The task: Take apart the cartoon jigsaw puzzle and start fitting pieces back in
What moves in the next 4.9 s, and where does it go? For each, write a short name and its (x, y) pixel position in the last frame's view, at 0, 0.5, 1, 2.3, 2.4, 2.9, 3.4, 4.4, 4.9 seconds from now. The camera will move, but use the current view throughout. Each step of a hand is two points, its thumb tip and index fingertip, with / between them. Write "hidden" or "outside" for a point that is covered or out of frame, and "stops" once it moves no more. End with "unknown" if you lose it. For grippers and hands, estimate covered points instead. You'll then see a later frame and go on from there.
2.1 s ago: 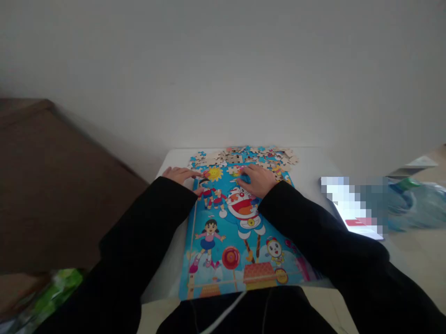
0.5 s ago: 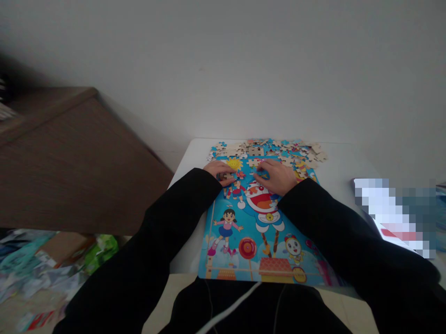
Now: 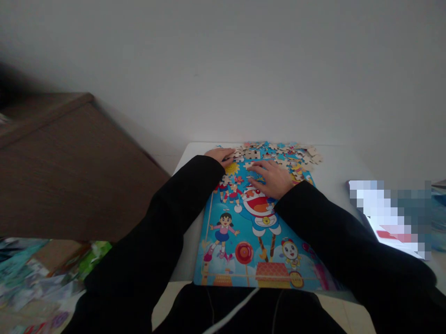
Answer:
left hand: (231, 160)/(234, 150) (234, 171)/(227, 171) (235, 177)/(230, 179) (238, 170)/(239, 163) (232, 169)/(234, 164) (227, 180)/(227, 173) (244, 193)/(249, 173) (231, 157)/(222, 140) (255, 161)/(253, 139)
right hand: (248, 180)/(248, 171) (248, 202)/(240, 191) (283, 186)/(289, 183) (257, 178)/(254, 162) (266, 178)/(262, 159) (320, 260)/(303, 248) (308, 256)/(290, 219) (294, 143)/(304, 141) (268, 155)/(273, 137)

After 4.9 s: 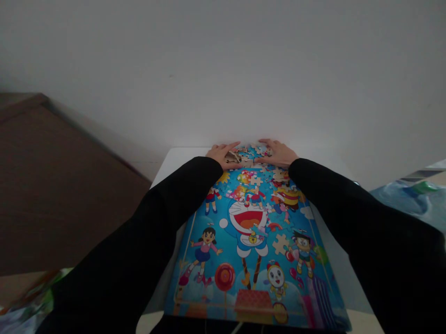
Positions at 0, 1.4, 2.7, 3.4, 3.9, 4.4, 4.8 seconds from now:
handful of jigsaw pieces: (249, 155) (243, 198) (233, 218) (233, 223) (234, 233) hidden hidden
white cartoon-face jigsaw piece: hidden hidden hidden hidden hidden (228, 245) (218, 278)
left hand: (241, 167)/(238, 144) (240, 210)/(238, 191) (232, 221)/(232, 203) (228, 217)/(223, 212) (218, 240)/(215, 226) (218, 232)/(211, 226) (223, 230)/(214, 232)
right hand: (254, 161)/(259, 142) (251, 205)/(239, 190) (236, 229)/(238, 219) (226, 233)/(230, 217) (238, 210)/(238, 208) (231, 248)/(223, 227) (229, 254)/(228, 234)

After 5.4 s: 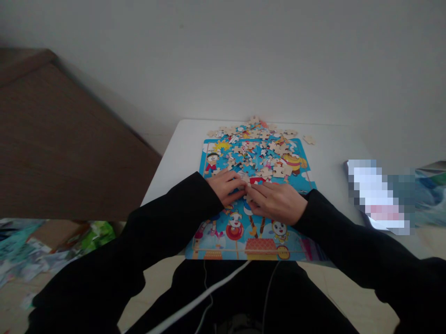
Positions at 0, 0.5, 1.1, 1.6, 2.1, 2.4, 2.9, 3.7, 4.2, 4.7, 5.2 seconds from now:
yellow patterned jigsaw piece: hidden hidden hidden hidden (261, 184) (257, 186) (258, 187) (241, 186) stops
left hand: (245, 192)/(245, 185) (245, 196)/(243, 169) (248, 213)/(252, 207) (245, 218)/(260, 219) (243, 193)/(245, 186) (233, 180)/(236, 178) (249, 201)/(257, 190) (217, 180)/(216, 168) (211, 177)/(214, 176) (219, 167)/(223, 160) (217, 165)/(224, 159)
right hand: (248, 202)/(247, 192) (250, 187)/(250, 180) (251, 203)/(258, 184) (264, 177)/(263, 172) (259, 178)/(262, 176) (259, 176)/(260, 178) (278, 206)/(277, 192) (278, 205)/(274, 205) (247, 180)/(239, 174) (232, 164)/(230, 168) (236, 175)/(234, 174)

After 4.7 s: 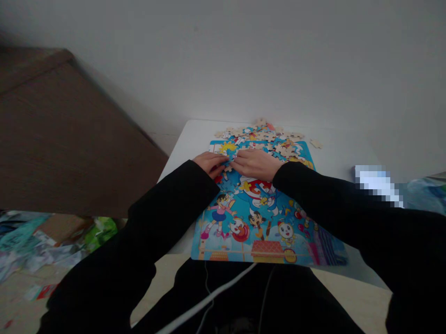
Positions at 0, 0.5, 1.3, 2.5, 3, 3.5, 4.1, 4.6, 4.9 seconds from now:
left hand: (225, 167)/(230, 160) (223, 166)/(230, 160) (244, 165)/(244, 159) (239, 156)/(238, 154) (238, 167)/(238, 162) (234, 164)/(232, 162) (243, 156)/(244, 154) (215, 143)/(214, 144) (222, 142)/(220, 144)
right hand: (238, 165)/(236, 169) (242, 176)/(240, 174) (272, 178)/(269, 171) (246, 161)/(242, 156) (257, 173)/(255, 171) (253, 147)/(247, 138) (249, 160)/(250, 161) (254, 152)/(255, 157) (234, 156)/(236, 158)

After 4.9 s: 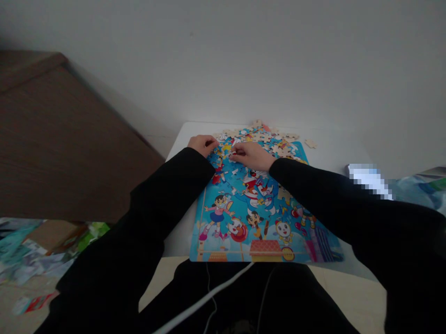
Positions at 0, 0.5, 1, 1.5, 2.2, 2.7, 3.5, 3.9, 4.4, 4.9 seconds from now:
left hand: (219, 144)/(217, 146) (218, 152)/(216, 153) (214, 163)/(209, 161) (212, 173)/(210, 170) (217, 172)/(216, 171) (235, 140)/(238, 132) (218, 167)/(221, 163) (230, 173)/(234, 170) (220, 140)/(223, 133) (227, 141)/(229, 130)
right hand: (231, 158)/(234, 159) (231, 171)/(233, 170) (231, 166)/(226, 161) (225, 179)/(216, 168) (232, 144)/(226, 138) (243, 137)/(240, 136) (236, 195)/(231, 195) (251, 178)/(246, 177) (239, 150)/(237, 146) (233, 143)/(235, 131)

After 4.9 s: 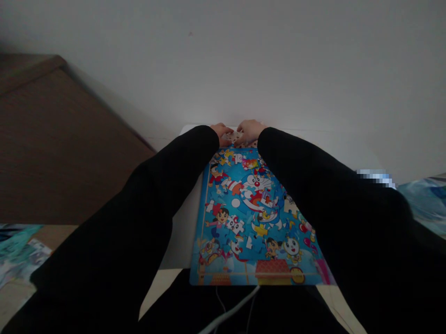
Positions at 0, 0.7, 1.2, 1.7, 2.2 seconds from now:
left hand: (229, 144)/(232, 132) (225, 140)/(218, 136) (225, 150)/(223, 147) (235, 192)/(237, 187) (239, 185)/(239, 172)
right hand: (236, 146)/(238, 133) (241, 132)/(241, 131) (255, 192)/(243, 192) (277, 220)/(263, 213) (272, 205)/(262, 196)

